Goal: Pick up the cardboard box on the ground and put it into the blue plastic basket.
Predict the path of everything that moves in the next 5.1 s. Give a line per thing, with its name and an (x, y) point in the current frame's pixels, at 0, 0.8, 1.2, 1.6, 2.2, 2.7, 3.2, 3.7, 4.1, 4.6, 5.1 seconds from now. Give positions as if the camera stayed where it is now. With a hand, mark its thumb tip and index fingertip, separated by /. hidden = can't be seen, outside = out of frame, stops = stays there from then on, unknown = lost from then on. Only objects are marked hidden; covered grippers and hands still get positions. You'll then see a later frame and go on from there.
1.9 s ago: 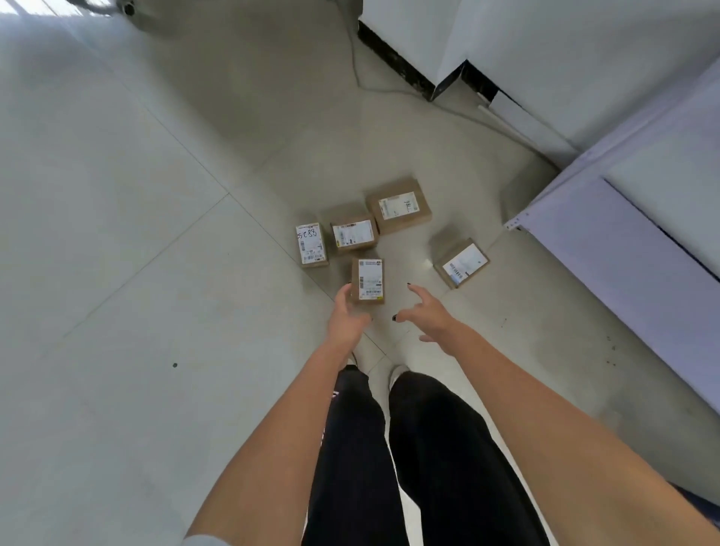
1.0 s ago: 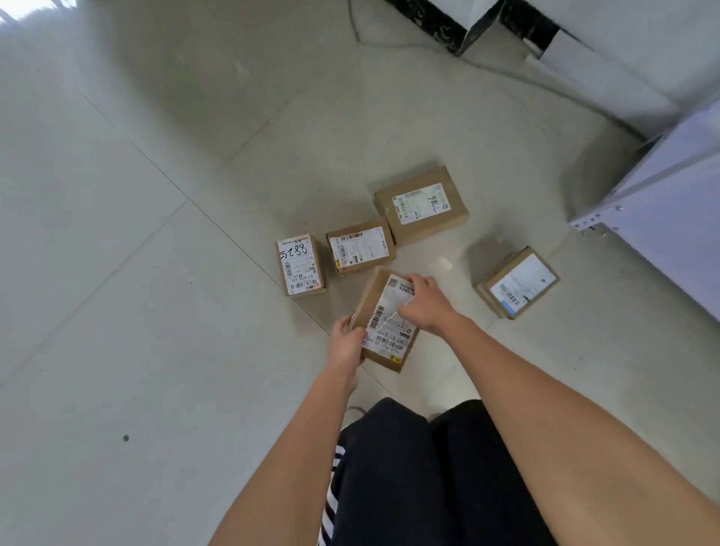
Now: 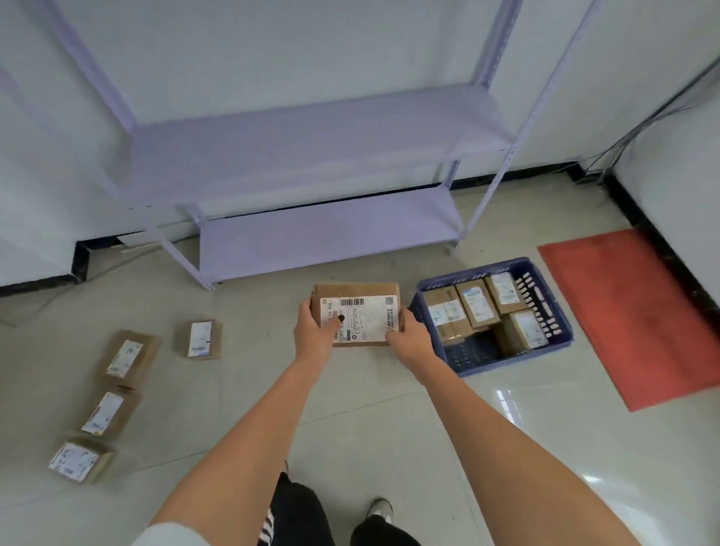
small cardboard box with yellow-cornered label: (356, 314) (529, 309) (541, 327) (514, 338) (493, 347) (480, 353) stops
left hand: (339, 321)/(319, 299) (527, 314)/(507, 302) (542, 330)/(522, 322) (512, 340)/(494, 332) (491, 351)/(474, 343) (476, 353)/(464, 348) (478, 353)/(466, 349) (535, 352)/(513, 348) (594, 353)/(557, 337) (464, 407)/(427, 394) (230, 421)/(196, 406)
right hand: (390, 334)/(390, 313) (554, 301)/(548, 300) (566, 319)/(557, 314) (540, 333)/(533, 326) (517, 341)/(511, 333) (498, 346)/(498, 334) (499, 345)/(504, 341) (558, 347)/(551, 339) (617, 344)/(596, 321) (480, 399)/(458, 357) (239, 412)/(237, 371)

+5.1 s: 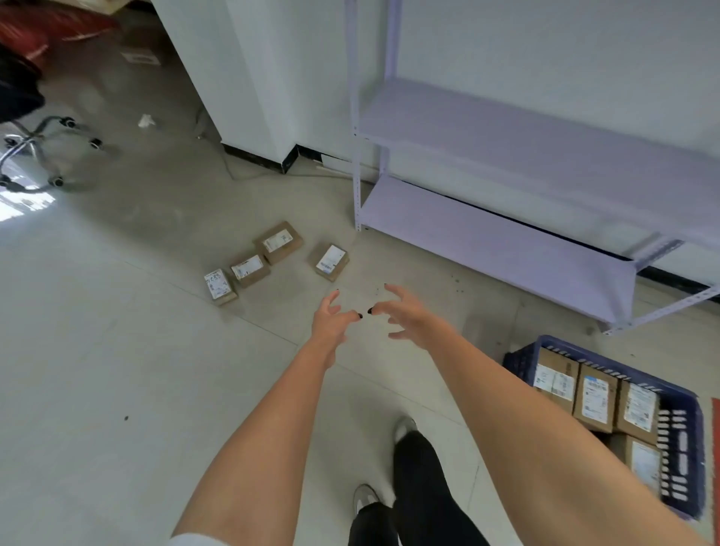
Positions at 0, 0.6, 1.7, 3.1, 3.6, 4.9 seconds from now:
small cardboard box with blue-marked label: (331, 261) (331, 261) (331, 265) (615, 385) (713, 453) (594, 453)
left hand: (359, 315)/(341, 291) (286, 208)/(281, 201) (326, 265)/(318, 268) (607, 374)/(581, 345) (691, 444)/(670, 403) (587, 458)/(572, 442)
right hand: (371, 313)/(380, 287) (308, 208)/(320, 201) (330, 257)/(340, 249) (660, 412)/(668, 398) outside (621, 467)/(619, 461)

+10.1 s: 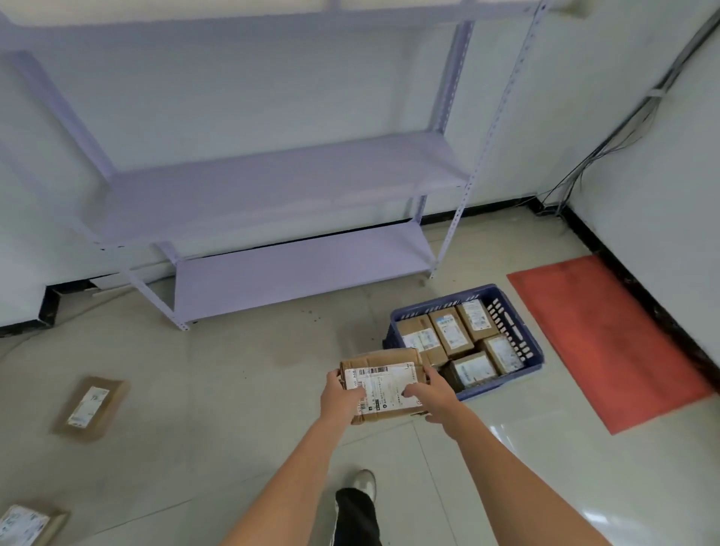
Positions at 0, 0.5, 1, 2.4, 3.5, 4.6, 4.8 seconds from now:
worn cardboard box with white label: (384, 385) (483, 353) (468, 347) (440, 377) (435, 386) stops
left hand: (359, 391)/(346, 372) (463, 367)/(446, 356) (455, 363)/(438, 354) (428, 383)/(416, 382) (424, 394)/(413, 392) (471, 372)/(454, 369) (477, 373)/(453, 366)
right hand: (404, 394)/(418, 364) (500, 362)/(496, 349) (483, 355)/(478, 344) (452, 380)/(452, 376) (441, 385)/(445, 385) (483, 373)/(473, 361) (484, 369)/(471, 352)

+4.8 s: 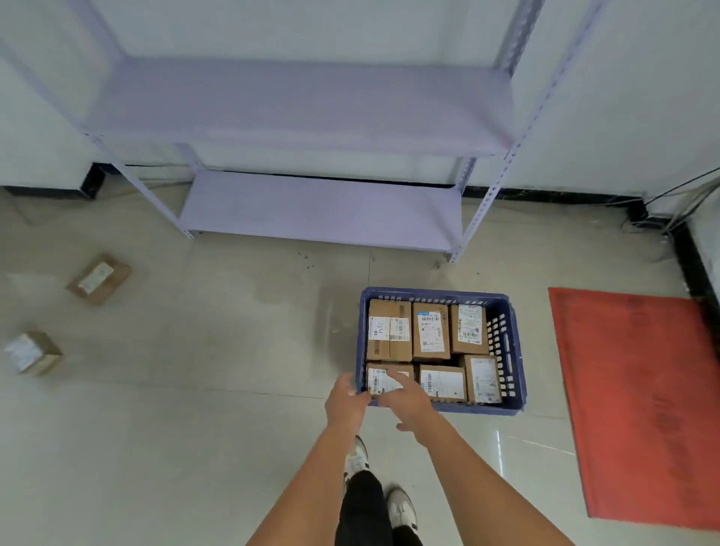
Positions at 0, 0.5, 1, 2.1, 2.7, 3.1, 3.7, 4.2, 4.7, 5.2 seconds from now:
small cardboard box marked 8825: (33, 353) (33, 353) (33, 353) (38, 351) outside outside (185, 370) (356, 368) (397, 375) (391, 378)
left hand: (370, 396)/(355, 375) (92, 449)/(87, 418) outside (27, 362)/(22, 368) outside outside (150, 370)/(161, 343) (334, 368)/(334, 345) (378, 376)/(372, 367) (379, 381)/(373, 370)
right hand: (377, 396)/(385, 368) (100, 452)/(140, 400) outside (7, 344)/(15, 333) outside outside (182, 381)/(208, 361) (375, 375)/(390, 356) (409, 380)/(419, 367) (400, 385)/(411, 378)

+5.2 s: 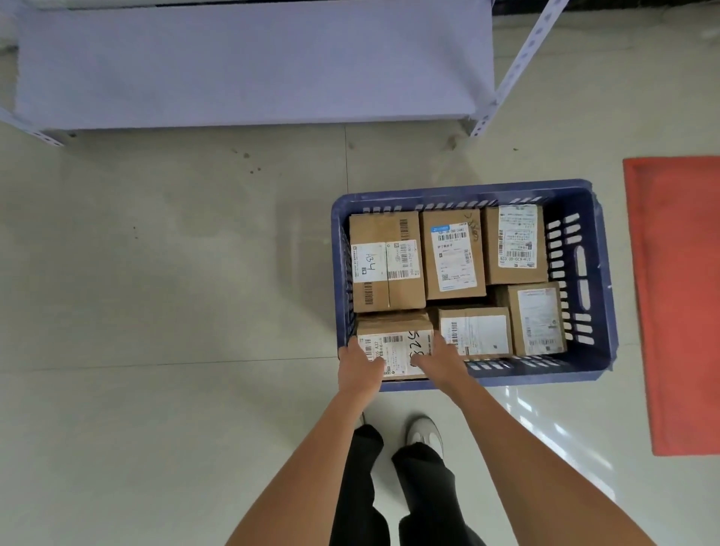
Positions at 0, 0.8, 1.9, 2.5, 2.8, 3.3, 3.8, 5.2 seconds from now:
larger flat cardboard box marked 7786: outside outside outside outside outside outside outside (469, 250)
left hand: (375, 359)/(363, 338) (316, 515)/(280, 443) outside outside outside outside outside (417, 278)/(361, 210)
right hand: (411, 360)/(426, 339) (505, 545)/(518, 443) outside outside outside outside outside (558, 298)/(584, 252)

